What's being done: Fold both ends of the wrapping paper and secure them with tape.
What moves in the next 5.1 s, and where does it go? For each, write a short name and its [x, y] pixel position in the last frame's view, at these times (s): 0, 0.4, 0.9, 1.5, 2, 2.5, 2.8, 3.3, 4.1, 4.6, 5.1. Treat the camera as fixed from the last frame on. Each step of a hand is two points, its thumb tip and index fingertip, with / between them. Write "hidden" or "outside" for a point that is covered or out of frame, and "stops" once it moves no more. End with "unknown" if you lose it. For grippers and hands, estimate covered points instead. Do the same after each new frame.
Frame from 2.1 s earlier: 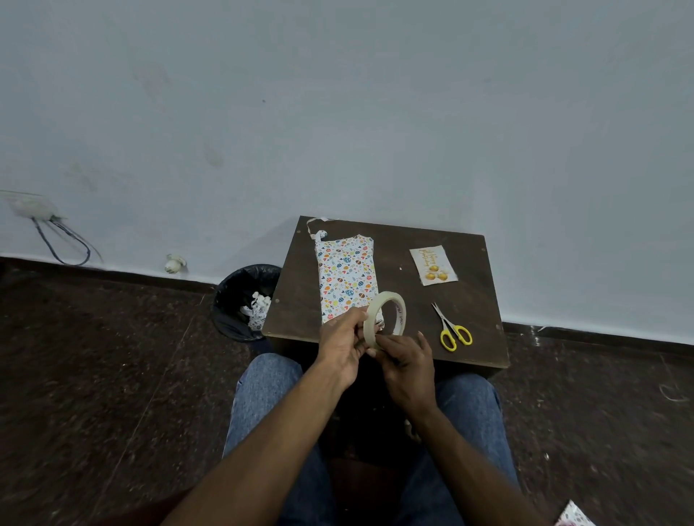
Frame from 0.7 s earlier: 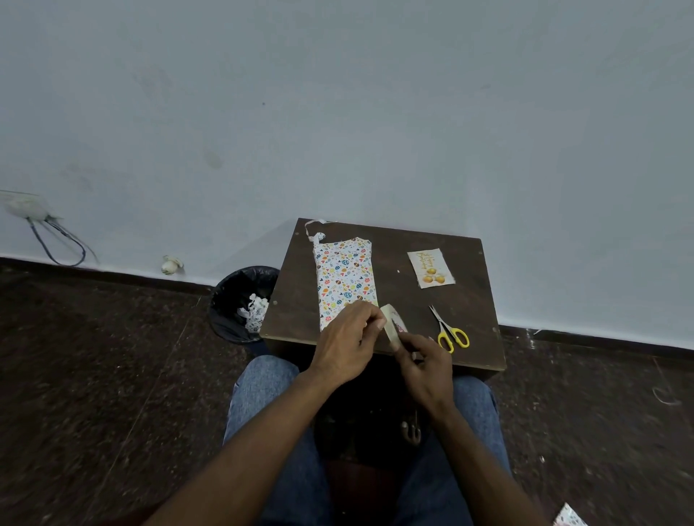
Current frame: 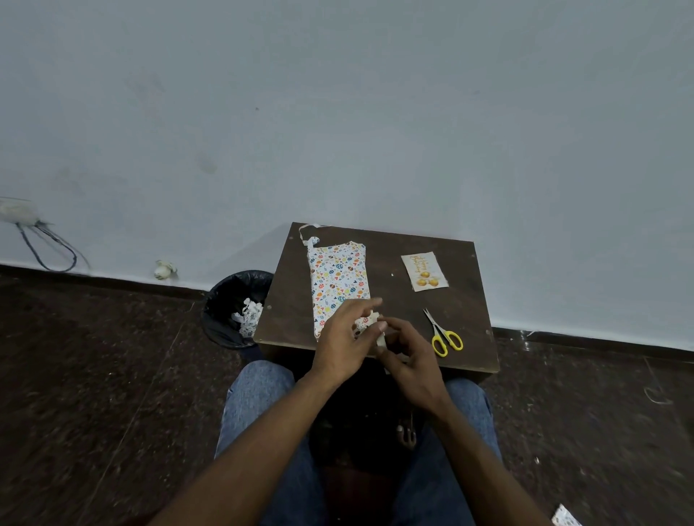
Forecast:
roll of clear tape: [384, 343] [386, 345] [391, 343] [390, 339] [382, 342] [383, 348] [379, 349] stops
yellow-handled scissors: [442, 334] [442, 334] [442, 334] [442, 334] [439, 333] [433, 338] [429, 336] [418, 361] [412, 355] [414, 360] [440, 336]
left hand: [382, 321]/[380, 299] [383, 323]/[384, 321] [390, 321]/[391, 315] [389, 331]/[393, 303] [381, 329]/[387, 306] [381, 334]/[391, 313] [374, 336]/[388, 314] [378, 340]/[389, 317] [384, 342]/[393, 320] [375, 344]/[388, 316] [375, 343]/[385, 309]
right hand: [377, 348]/[376, 320] [383, 348]/[378, 319] [385, 345]/[389, 312] [381, 345]/[399, 308] [442, 340]/[446, 339] [434, 344]/[451, 350] [430, 344]/[430, 354] [425, 375]/[429, 368] [418, 368]/[427, 366] [417, 371]/[420, 368] [441, 346]/[457, 348]

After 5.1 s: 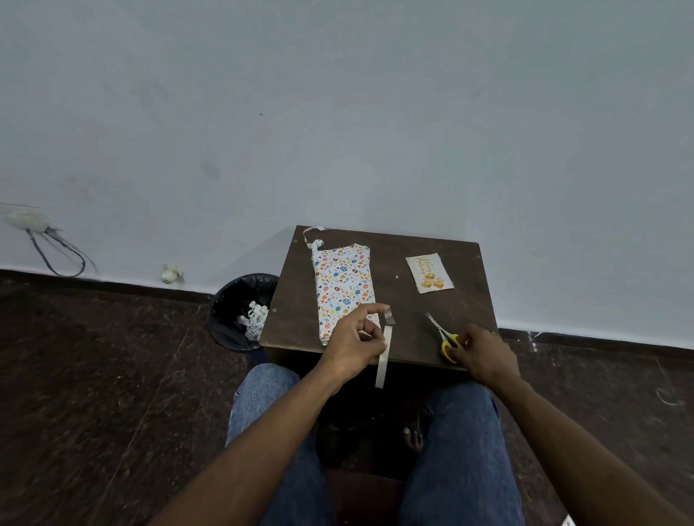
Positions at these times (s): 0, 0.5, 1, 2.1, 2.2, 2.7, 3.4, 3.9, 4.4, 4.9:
roll of clear tape: [384, 357] [387, 354] [389, 342] [411, 310] stops
small piece of clear tape: [389, 318] [384, 314] hidden [375, 318] [373, 318] [388, 339] [375, 338] [370, 337] [372, 335] hidden
left hand: [380, 346]/[390, 311] [384, 337]/[383, 305] [379, 340]/[368, 292] [363, 349]/[372, 315] [362, 349]/[372, 315] [352, 332]/[349, 296] [356, 361]/[356, 309] [356, 363]/[355, 309] [348, 363]/[356, 312] [343, 365]/[356, 313]
right hand: [448, 348]/[464, 350] [417, 348]/[427, 352] [382, 373]/[393, 373] [374, 316]/[374, 319] [371, 319]/[373, 325] [390, 339]/[392, 347] [375, 340]/[376, 342] [369, 335]/[378, 341] [372, 336]/[385, 339] [376, 335]/[385, 339]

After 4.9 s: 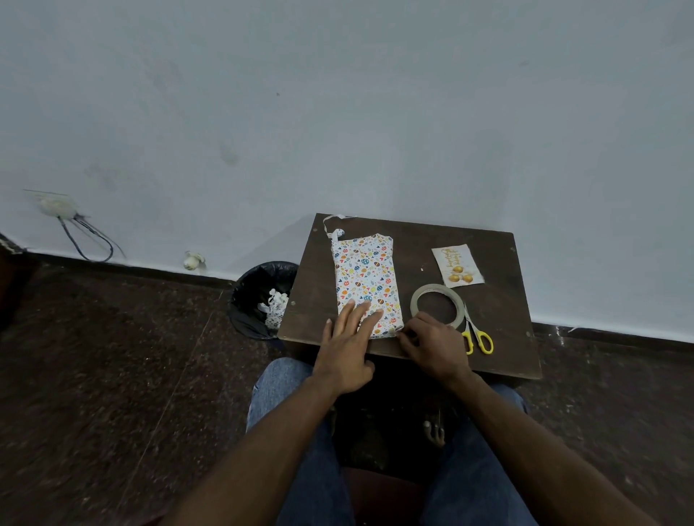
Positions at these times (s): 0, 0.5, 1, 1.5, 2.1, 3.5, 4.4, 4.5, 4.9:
roll of clear tape: [437, 307] [437, 307] [437, 307] [437, 307] [437, 307] [439, 306] [412, 305] [413, 305] [416, 326]
left hand: [364, 363]/[378, 309] [360, 362]/[378, 308] [360, 362]/[378, 308] [360, 362]/[378, 308] [360, 362]/[377, 308] [362, 361]/[378, 307] [392, 304]/[397, 302] [391, 304]/[396, 307] [388, 320]/[388, 330]
right hand: [399, 333]/[409, 337] [402, 334]/[406, 336] [404, 334]/[408, 334] [401, 333]/[410, 327] [403, 331]/[402, 328] [425, 328]/[425, 323] [406, 331]/[407, 326] [407, 333]/[408, 328] [409, 349]/[411, 349]

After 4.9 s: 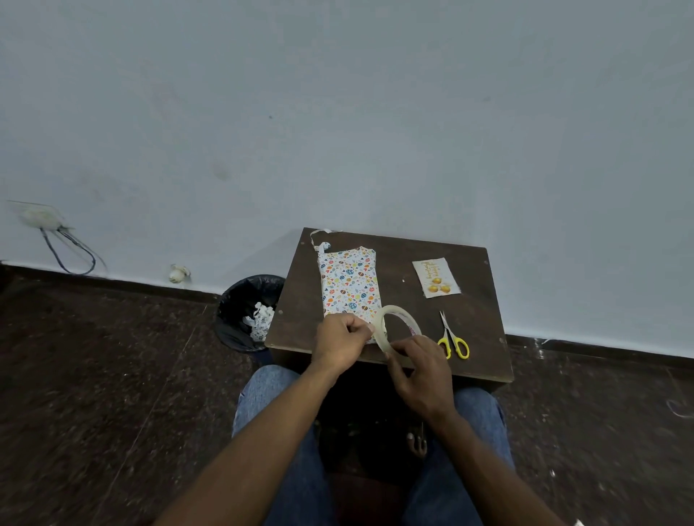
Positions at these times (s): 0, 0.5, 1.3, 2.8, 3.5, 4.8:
roll of clear tape: [397, 331] [392, 347] [393, 356] [386, 353] [385, 359] [385, 366]
yellow-handled scissors: [451, 338] [451, 338] [451, 338] [451, 338] [442, 344] [417, 361]
left hand: [371, 326]/[371, 335] [383, 332]/[384, 332] [387, 332]/[389, 332] [383, 337]/[385, 324] [382, 341]/[387, 324] [385, 344]/[391, 329]
right hand: [390, 352]/[392, 353] [387, 353]/[386, 325] [389, 357]/[386, 328] [430, 344]/[427, 341] [437, 349]/[451, 359] [420, 372]/[431, 366]

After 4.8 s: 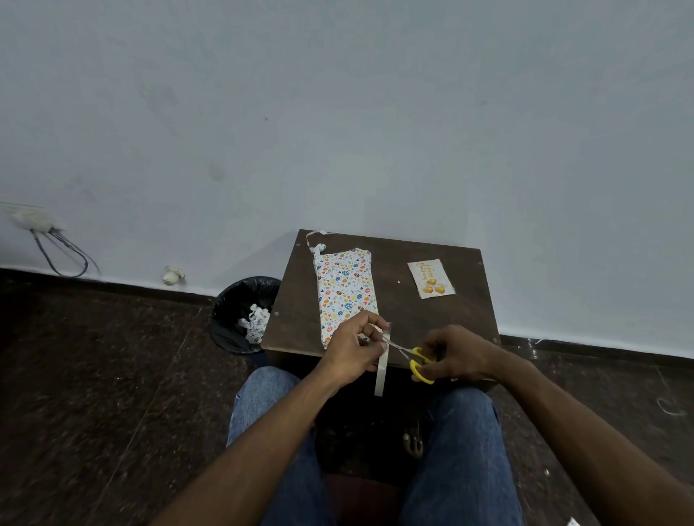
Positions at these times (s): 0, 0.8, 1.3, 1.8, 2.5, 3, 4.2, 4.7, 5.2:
roll of clear tape: [382, 365] [381, 362] [387, 361] [391, 346] [412, 320] stops
yellow-handled scissors: [413, 359] [448, 345] stops
small piece of clear tape: hidden [383, 320] [381, 316] hidden hidden [373, 328] [373, 346] [374, 357] [370, 361]
left hand: [381, 344]/[387, 330] [376, 342]/[382, 320] [385, 336]/[380, 314] [384, 337]/[373, 313] [350, 338]/[359, 320] [365, 342]/[372, 328] [325, 337]/[334, 311] [336, 355]/[348, 335] [349, 358]/[358, 341]
right hand: [416, 372]/[427, 365] [446, 354]/[465, 362] [398, 360]/[407, 362] [385, 372]/[392, 371] [404, 338]/[408, 335] [373, 325]/[370, 336] [371, 347]/[371, 357] [371, 365]/[371, 369] [367, 366]/[361, 371]

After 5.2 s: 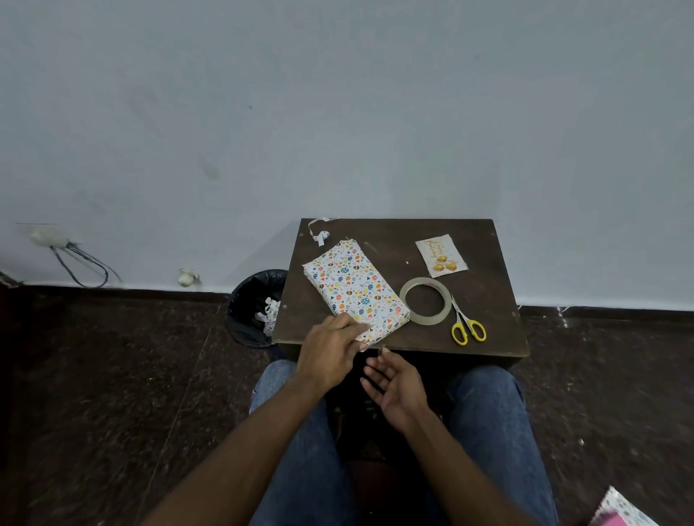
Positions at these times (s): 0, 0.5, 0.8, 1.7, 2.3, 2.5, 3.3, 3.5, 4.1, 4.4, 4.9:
small piece of clear tape: [382, 347] [372, 346] [370, 344] [362, 347] hidden hidden hidden hidden hidden hidden hidden
left hand: [360, 346]/[367, 327] [345, 346]/[363, 330] [344, 347]/[364, 330] [344, 345]/[362, 331] [343, 343]/[363, 330] [343, 338]/[361, 331] [348, 321]/[347, 309] [343, 328]/[331, 299] [347, 286]/[335, 263] [339, 280]/[332, 266] [329, 273]/[320, 259]
right hand: [379, 352]/[373, 358] [367, 350]/[362, 356] [362, 345]/[357, 353] [358, 344]/[343, 344] [345, 353]/[342, 354] [359, 364]/[353, 362] [389, 314]/[399, 308] [385, 323]/[396, 311] [379, 282]/[381, 264] [379, 278]/[377, 267] [383, 276]/[391, 256]

